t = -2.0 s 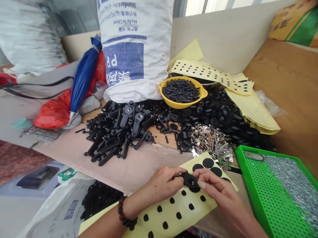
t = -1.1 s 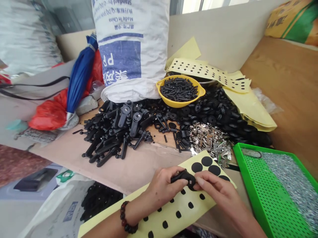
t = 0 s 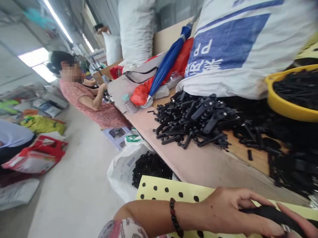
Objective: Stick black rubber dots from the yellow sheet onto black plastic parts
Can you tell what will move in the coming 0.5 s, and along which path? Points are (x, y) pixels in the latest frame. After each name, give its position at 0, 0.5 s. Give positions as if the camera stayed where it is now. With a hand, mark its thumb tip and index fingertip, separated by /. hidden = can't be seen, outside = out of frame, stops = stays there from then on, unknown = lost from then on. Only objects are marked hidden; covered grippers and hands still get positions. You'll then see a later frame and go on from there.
left hand: outside/(277, 210) (161, 156)/(163, 151)

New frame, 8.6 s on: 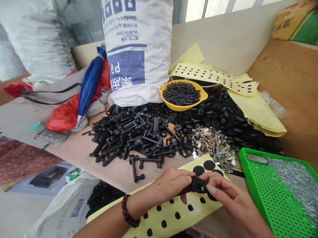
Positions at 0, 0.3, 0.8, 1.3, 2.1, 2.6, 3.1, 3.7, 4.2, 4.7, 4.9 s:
yellow sheet of black rubber dots: (161, 209) (161, 209) (161, 209) (161, 209) (161, 209) (159, 206) (158, 204) (155, 202) (154, 200) (157, 209) (157, 209)
black plastic crank handle: (193, 186) (193, 186) (193, 185) (190, 184) (170, 199) hidden hidden hidden hidden hidden hidden
black rubber ring sticker: (201, 186) (201, 186) (200, 187) (198, 187) (175, 198) hidden hidden hidden hidden hidden hidden
left hand: (194, 179)/(198, 194) (196, 181)/(202, 192) (193, 183)/(199, 185) (191, 187)/(194, 183) (176, 208)/(176, 195) (155, 212)/(161, 204) (208, 209)/(207, 201) (210, 209)/(208, 199) (207, 211)/(205, 205) (151, 163)/(157, 159) (153, 162)/(162, 157)
right hand: (208, 185)/(211, 195) (206, 185)/(211, 195) (206, 183)/(211, 194) (204, 186)/(204, 193) (184, 203)/(172, 191) (219, 194)/(215, 195) (218, 198)/(213, 195) (218, 192)/(215, 192) (216, 200)/(217, 209) unknown

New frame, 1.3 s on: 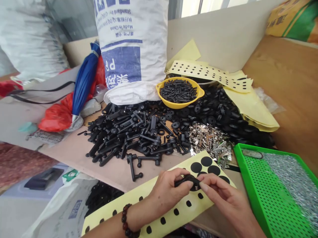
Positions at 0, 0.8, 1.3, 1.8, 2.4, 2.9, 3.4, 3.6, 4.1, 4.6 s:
yellow sheet of black rubber dots: (159, 206) (159, 206) (157, 205) (156, 203) (153, 200) (152, 199) (155, 208) stops
black plastic crank handle: (188, 181) (168, 197) hidden hidden hidden hidden hidden hidden hidden hidden
black plastic crank handle: (149, 159) (149, 159) (149, 159) (149, 159) (149, 159) (149, 159) (153, 159) (154, 157) (184, 179) (181, 180)
black rubber ring sticker: (195, 184) (173, 196) hidden hidden hidden hidden hidden hidden hidden hidden
black rubber ring sticker: (210, 192) (210, 192) (210, 192) (208, 191) (207, 189) (205, 192) (207, 194) (208, 195) (209, 186) (200, 182)
left hand: (189, 184)/(192, 179) (174, 206)/(174, 192) (153, 210)/(159, 202) (206, 204)/(204, 197) (207, 205)/(206, 194) (204, 207)/(203, 201) (148, 162)/(155, 158) (151, 160)/(159, 155) (190, 186)/(188, 177) (184, 184)/(186, 168)
right hand: (202, 183)/(201, 190) (182, 200)/(170, 188) (216, 190)/(212, 191) (215, 193)/(210, 190) (215, 187)/(212, 187) (213, 195)/(214, 204) unknown

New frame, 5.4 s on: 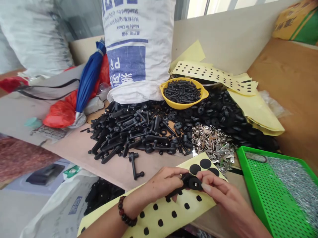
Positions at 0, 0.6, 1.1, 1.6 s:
left hand: (185, 185)/(195, 182) (184, 181)/(194, 180) (190, 183)/(193, 178) (191, 187)/(190, 183)
right hand: (202, 183)/(206, 193) (200, 183)/(204, 194) (199, 183)/(204, 193) (195, 186)/(200, 197)

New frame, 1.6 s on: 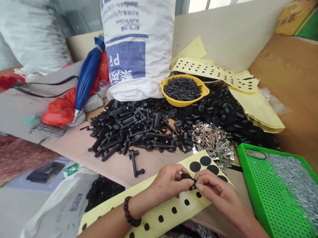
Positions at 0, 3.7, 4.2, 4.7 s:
yellow sheet of black rubber dots: (159, 206) (159, 206) (159, 206) (140, 223)

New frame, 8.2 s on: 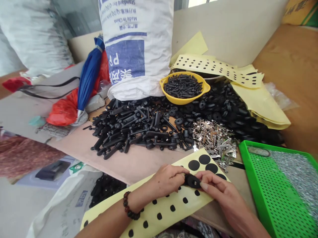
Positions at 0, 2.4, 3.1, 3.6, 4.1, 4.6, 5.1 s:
yellow sheet of black rubber dots: (158, 202) (158, 202) (152, 193) (153, 190) (152, 190) (163, 185) (163, 185)
black plastic crank handle: (189, 179) (113, 189) hidden hidden hidden hidden hidden
black plastic crank handle: hidden hidden hidden hidden hidden (168, 141) (177, 151)
black rubber ring sticker: (221, 177) (221, 177) (221, 177) (213, 178) (212, 181) hidden hidden
left hand: (183, 176)/(192, 177) (114, 195)/(121, 184) (195, 202)/(193, 195) (211, 201)/(208, 181) (212, 202)/(206, 185) (166, 143)/(169, 142) (170, 155)/(179, 143)
right hand: (200, 182)/(206, 192) (205, 193)/(199, 184) (217, 182)/(210, 174) (218, 181)/(212, 175) (215, 184)/(213, 190) unknown

